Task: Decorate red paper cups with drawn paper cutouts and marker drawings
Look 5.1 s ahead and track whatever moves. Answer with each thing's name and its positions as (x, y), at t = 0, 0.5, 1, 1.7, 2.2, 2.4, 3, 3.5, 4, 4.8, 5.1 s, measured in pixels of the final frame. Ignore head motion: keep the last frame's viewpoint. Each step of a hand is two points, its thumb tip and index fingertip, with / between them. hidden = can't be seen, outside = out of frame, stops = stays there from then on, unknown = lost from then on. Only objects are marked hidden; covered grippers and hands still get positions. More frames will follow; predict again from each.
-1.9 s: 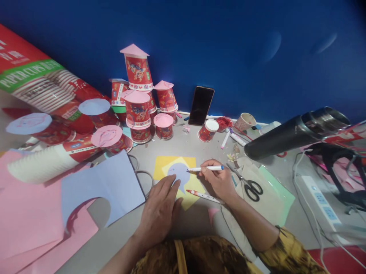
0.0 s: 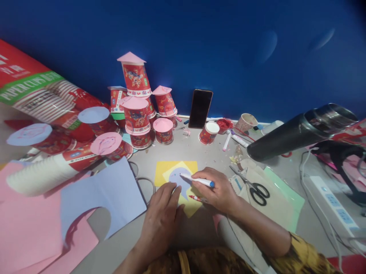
white marker with blue end: (197, 180) (191, 178) (197, 181) (209, 161) (207, 164) stops
white marker with red tip: (197, 199) (197, 199) (197, 199) (197, 199) (211, 180) (208, 172) (205, 179) (202, 179) (203, 178) (190, 187) (190, 188)
right hand: (194, 182)/(190, 181) (192, 182)/(188, 182) (194, 183)/(190, 183) (212, 183)/(212, 180) (216, 184)/(210, 173) (209, 173)/(203, 166) (203, 174)/(201, 176) (198, 175)/(197, 177) (200, 174)/(198, 175) (190, 184)/(186, 183) (189, 185)/(186, 184)

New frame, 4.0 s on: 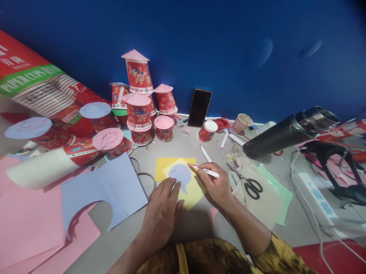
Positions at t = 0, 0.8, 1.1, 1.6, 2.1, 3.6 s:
white marker with red tip: (204, 170) (193, 177) (193, 178) (195, 179) (191, 178) (196, 177)
right hand: (199, 169)/(197, 170) (189, 178)/(185, 177) (188, 179)/(185, 178) (190, 179)/(188, 178) (187, 179)/(185, 177) (191, 176)/(190, 176)

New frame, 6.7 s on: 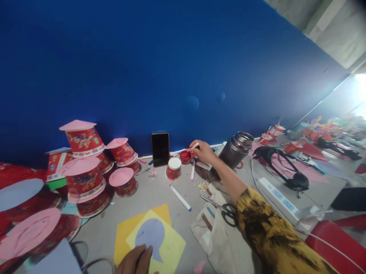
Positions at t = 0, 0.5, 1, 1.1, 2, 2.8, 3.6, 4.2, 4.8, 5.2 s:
white marker with red tip: (193, 148) (195, 146) (204, 156) (201, 172) (163, 240) (164, 241) (166, 239) (169, 239) (171, 237) (166, 240)
right hand: (191, 149)/(189, 149) (192, 147)/(191, 148) (200, 153)/(201, 156) (198, 168)/(199, 169) (159, 244)/(154, 245) (159, 245)/(157, 245) (160, 242)/(160, 241) (162, 242)/(162, 240) (164, 239)/(165, 238) (160, 243)/(160, 241)

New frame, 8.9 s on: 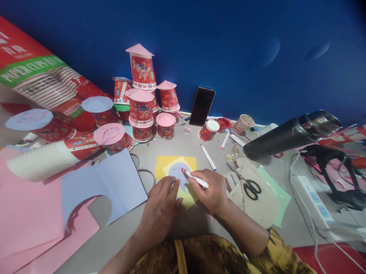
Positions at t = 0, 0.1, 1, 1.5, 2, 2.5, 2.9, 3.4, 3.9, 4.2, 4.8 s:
white marker with red tip: (195, 177) (197, 179) (204, 173) (199, 176) (209, 169) (200, 170) (206, 170) (191, 177) stops
left hand: (178, 195)/(181, 183) (178, 195)/(180, 182) (177, 193)/(180, 181) (178, 194)/(181, 181) (177, 187)/(177, 176) (176, 180)/(171, 163) (178, 188)/(178, 179) (175, 195)/(182, 182) stops
right hand: (189, 177)/(188, 177) (191, 178)/(190, 177) (200, 172)/(197, 174) (195, 176)/(192, 176) (205, 170)/(200, 167) (195, 176)/(192, 172) (201, 171)/(197, 167) (188, 179)/(186, 178) stops

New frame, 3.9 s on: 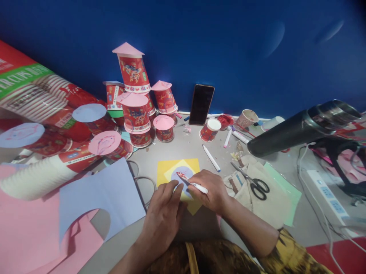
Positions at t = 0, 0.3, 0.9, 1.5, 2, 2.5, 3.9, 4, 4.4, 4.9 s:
white marker with red tip: (192, 183) (195, 180) (194, 180) (198, 180) (199, 180) (200, 179) (205, 175) (204, 176) (205, 176) (203, 179)
right hand: (188, 187)/(186, 183) (191, 184)/(189, 181) (189, 184)/(188, 181) (192, 181)/(191, 180) (195, 180)/(193, 180) (196, 178)/(194, 178) (202, 174)/(199, 175) (201, 175)/(199, 176) (202, 175)/(200, 176) (199, 178)/(197, 180)

